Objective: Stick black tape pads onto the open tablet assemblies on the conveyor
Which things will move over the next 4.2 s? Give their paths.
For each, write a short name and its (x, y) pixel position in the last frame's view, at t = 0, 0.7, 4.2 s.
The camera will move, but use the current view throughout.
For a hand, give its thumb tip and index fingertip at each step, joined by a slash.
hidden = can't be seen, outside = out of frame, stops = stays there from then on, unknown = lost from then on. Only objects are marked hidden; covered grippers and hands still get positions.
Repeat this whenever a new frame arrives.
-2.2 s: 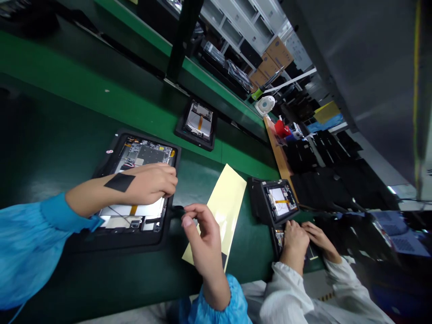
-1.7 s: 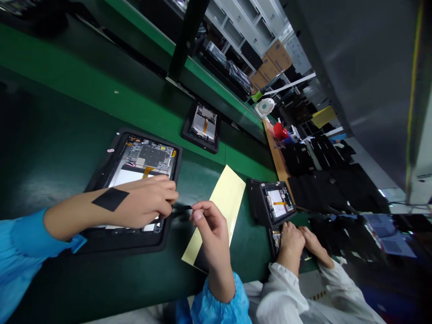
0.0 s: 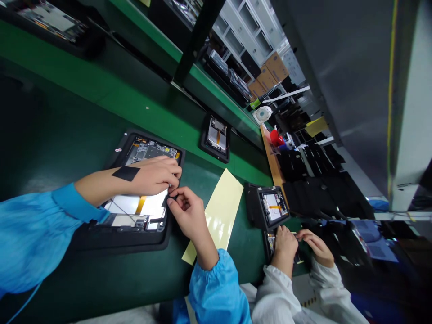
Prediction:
right hand: (168, 201)/(169, 198) (170, 195)/(173, 190) unknown

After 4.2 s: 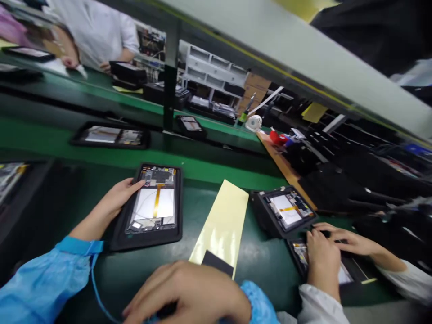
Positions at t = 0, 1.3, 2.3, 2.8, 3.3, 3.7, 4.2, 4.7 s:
black tape strip: hidden hidden hidden hidden (153, 204) (163, 217) (164, 220) (164, 221)

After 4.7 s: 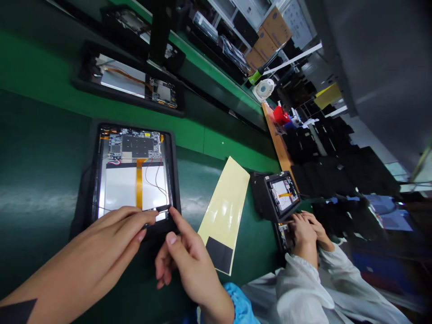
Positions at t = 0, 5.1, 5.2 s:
black tape strip: hidden (189, 233) (204, 201)
right hand: (167, 229)/(162, 207) (191, 222)/(194, 230) (206, 202)/(205, 200)

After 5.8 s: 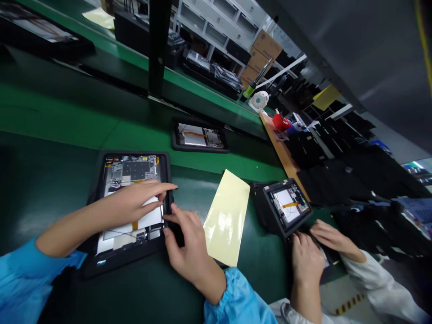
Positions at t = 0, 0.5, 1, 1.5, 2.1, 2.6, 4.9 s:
open tablet assembly in black tray: (200, 137) (200, 137) (200, 137) (200, 137) (200, 137) (200, 137) (234, 144)
black tape strip: (164, 211) (162, 213) (163, 213) (162, 214) (163, 194) (165, 191) hidden
black tape strip: (176, 188) (179, 176) (183, 185) (181, 180) (181, 172) (179, 169) (175, 136)
left hand: (158, 199)/(174, 189) (166, 185)/(177, 177) (160, 197)/(182, 185) (167, 185)/(180, 183) (167, 179)/(181, 174) (166, 179)/(181, 171) (175, 131)/(167, 126)
right hand: (168, 229)/(170, 201) (168, 231)/(171, 203) (166, 236)/(173, 207) (166, 235)/(169, 209) (161, 196)/(164, 197) (166, 191)/(166, 186) (265, 135)/(264, 136)

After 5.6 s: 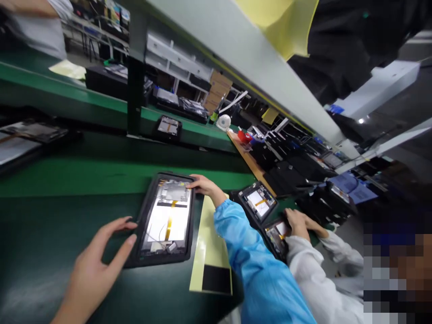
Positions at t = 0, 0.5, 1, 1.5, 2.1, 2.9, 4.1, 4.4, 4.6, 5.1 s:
open tablet assembly in black tray: (166, 217) (153, 221) stops
black tape strip: (134, 221) (145, 220) (155, 220) (167, 228) (161, 234) (169, 236) hidden hidden hidden hidden
black tape strip: hidden hidden hidden hidden hidden hidden (189, 227) (173, 245) (174, 244) (176, 244)
small black wired speaker: hidden (172, 221) (170, 238) (174, 242) (168, 251) hidden hidden hidden hidden hidden
left hand: (133, 234)/(126, 220) (167, 250)/(172, 231) (170, 238)/(154, 223) (169, 251)/(167, 230) (149, 256)/(164, 237) (164, 259)/(175, 239) (156, 250)/(167, 220) (163, 248)/(170, 236) (163, 250)/(170, 245) (168, 251)/(175, 247)
right hand: (184, 171)/(184, 172) (169, 222)/(164, 218) (173, 242)/(176, 242) (181, 229)/(174, 226) (167, 254)/(167, 253) (168, 251)/(167, 242) (188, 227)/(190, 232) (180, 242)/(176, 247) stops

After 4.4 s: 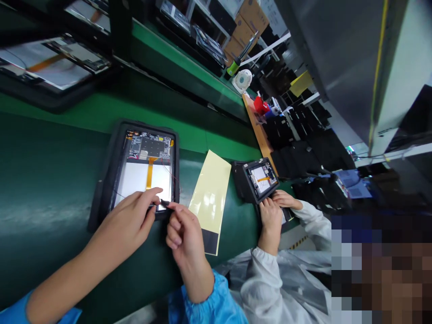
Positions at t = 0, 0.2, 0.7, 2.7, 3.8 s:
left hand: (152, 204)/(162, 193) (152, 206)/(161, 201) (158, 208)/(166, 204) unknown
right hand: (174, 202)/(168, 206) (176, 202)/(171, 205) (177, 202)/(170, 204) (164, 175)/(170, 168) (194, 229)/(189, 229)

